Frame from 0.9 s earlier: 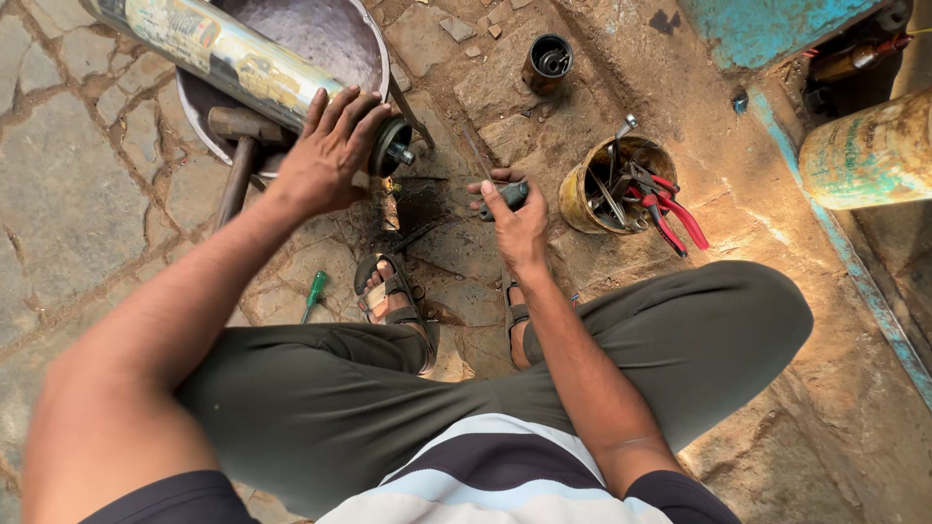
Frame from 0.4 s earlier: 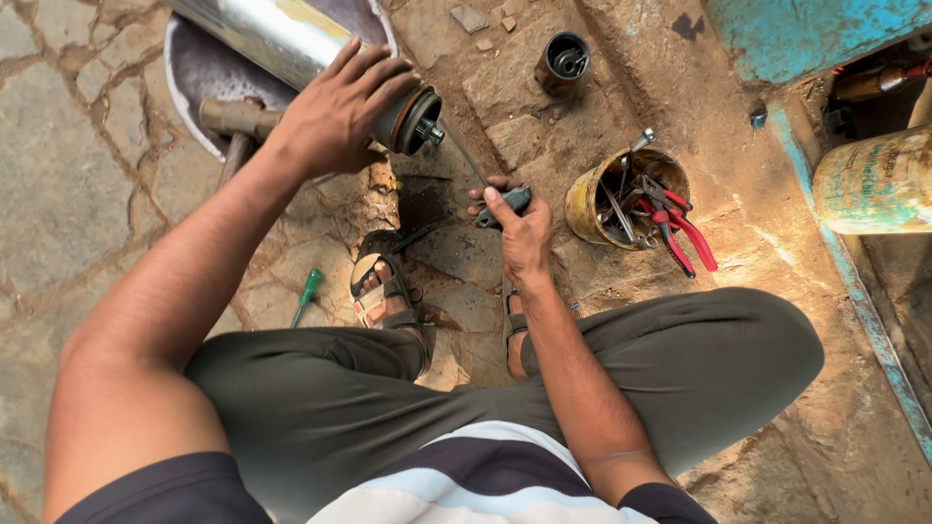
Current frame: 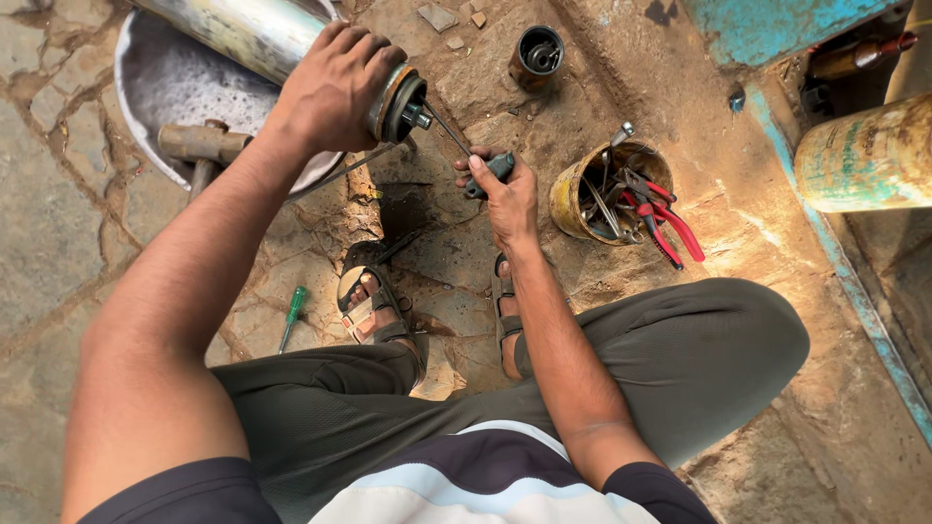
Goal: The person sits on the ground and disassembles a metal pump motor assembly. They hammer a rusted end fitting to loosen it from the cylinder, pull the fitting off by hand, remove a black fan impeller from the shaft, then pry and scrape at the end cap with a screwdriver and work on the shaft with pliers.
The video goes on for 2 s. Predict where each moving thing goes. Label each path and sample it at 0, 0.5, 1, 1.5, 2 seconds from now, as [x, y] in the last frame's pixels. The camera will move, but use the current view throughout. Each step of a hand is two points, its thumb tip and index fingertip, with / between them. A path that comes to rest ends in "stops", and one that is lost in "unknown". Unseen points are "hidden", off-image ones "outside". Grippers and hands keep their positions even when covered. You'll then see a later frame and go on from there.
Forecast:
metal pump motor cylinder: [255, 32] [260, 14] [253, 37] [244, 20] [228, 45]
screwdriver with dark green handle: [473, 160] [480, 160] [482, 152] [373, 68] [404, 49]
left hand: [377, 136]/[394, 47] [369, 129]/[396, 65] [333, 151]/[365, 54] [265, 82]/outside [280, 115]/[283, 46]
right hand: [473, 161]/[474, 152] [487, 161]/[486, 153] [462, 151]/[467, 152] [335, 143]/[389, 62] [382, 127]/[402, 48]

